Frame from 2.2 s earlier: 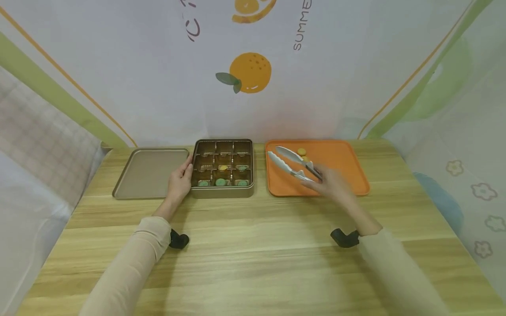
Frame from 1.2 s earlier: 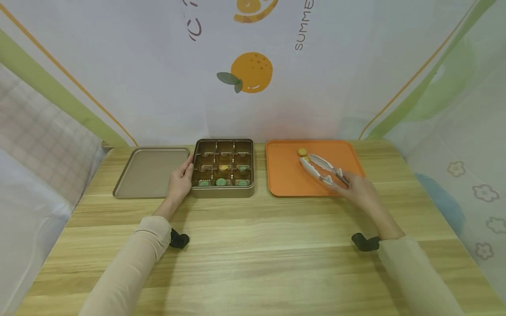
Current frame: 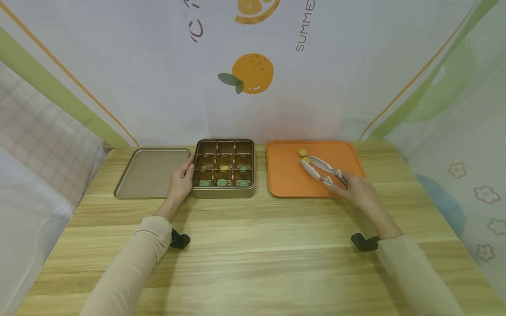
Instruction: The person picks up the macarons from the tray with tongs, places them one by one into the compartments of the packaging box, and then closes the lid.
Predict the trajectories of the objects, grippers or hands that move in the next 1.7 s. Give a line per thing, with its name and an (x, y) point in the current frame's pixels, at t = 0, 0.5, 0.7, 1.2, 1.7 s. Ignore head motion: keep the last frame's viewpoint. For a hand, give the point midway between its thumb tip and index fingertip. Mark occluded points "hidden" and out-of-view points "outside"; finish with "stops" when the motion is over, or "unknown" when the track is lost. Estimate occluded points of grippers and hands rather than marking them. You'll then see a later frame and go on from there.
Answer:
white-tipped metal tongs: (333, 178) (333, 178) (331, 176) (302, 168) (265, 169)
yellow macaron: (306, 160) (305, 159) (301, 157) (270, 149) (230, 153)
right hand: (331, 184) (330, 185) (329, 186) (301, 178) (264, 178)

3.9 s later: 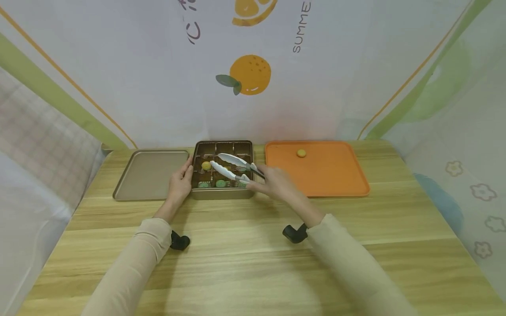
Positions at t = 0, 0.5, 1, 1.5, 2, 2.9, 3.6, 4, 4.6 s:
white-tipped metal tongs: (250, 174) (289, 168) (325, 168) (328, 170) (327, 169) (317, 165) (272, 159) stops
yellow macaron: (301, 153) (301, 153) (301, 153) (301, 153) (302, 152) (291, 147) (242, 142) (241, 145) (241, 149)
right hand: (248, 181) (289, 178) (321, 178) (325, 179) (325, 178) (316, 175) (271, 168) stops

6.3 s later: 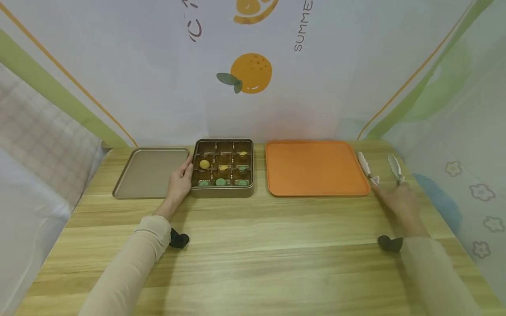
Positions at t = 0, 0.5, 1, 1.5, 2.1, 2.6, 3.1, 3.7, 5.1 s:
left hand: (187, 160) (187, 159) (187, 159) (179, 157) (131, 165) (111, 170) (111, 170) (115, 173) (116, 173)
right hand: (385, 188) (386, 191) (384, 172) (297, 160) (187, 199) (166, 188) (169, 179) stops

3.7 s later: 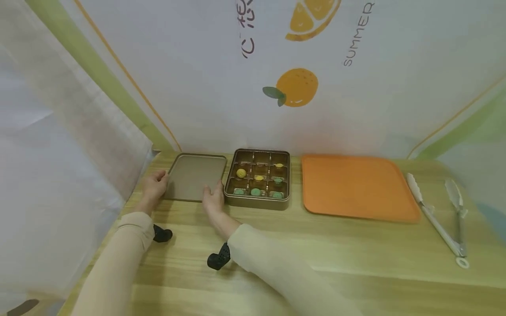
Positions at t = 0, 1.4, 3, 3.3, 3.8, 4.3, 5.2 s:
square gold tin lid: (195, 177) (193, 177) (194, 162) (208, 155) (235, 150) (245, 144) (256, 141)
left hand: (161, 173) (161, 173) (158, 158) (171, 154) (195, 151) (205, 148) (214, 144)
right hand: (210, 182) (209, 182) (219, 168) (236, 162) (265, 156) (279, 152) (293, 145)

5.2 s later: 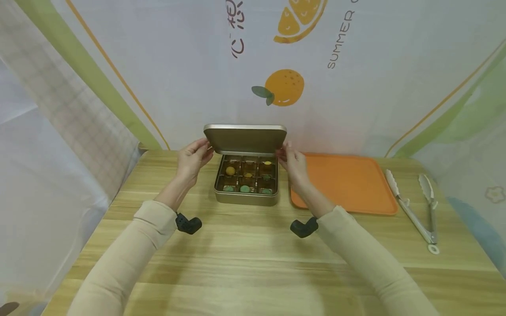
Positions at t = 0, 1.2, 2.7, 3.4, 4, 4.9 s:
square gold tin lid: (245, 139) (247, 158) (247, 166) stops
left hand: (204, 142) (209, 153) (214, 164) stops
right hand: (280, 143) (278, 157) (273, 167) stops

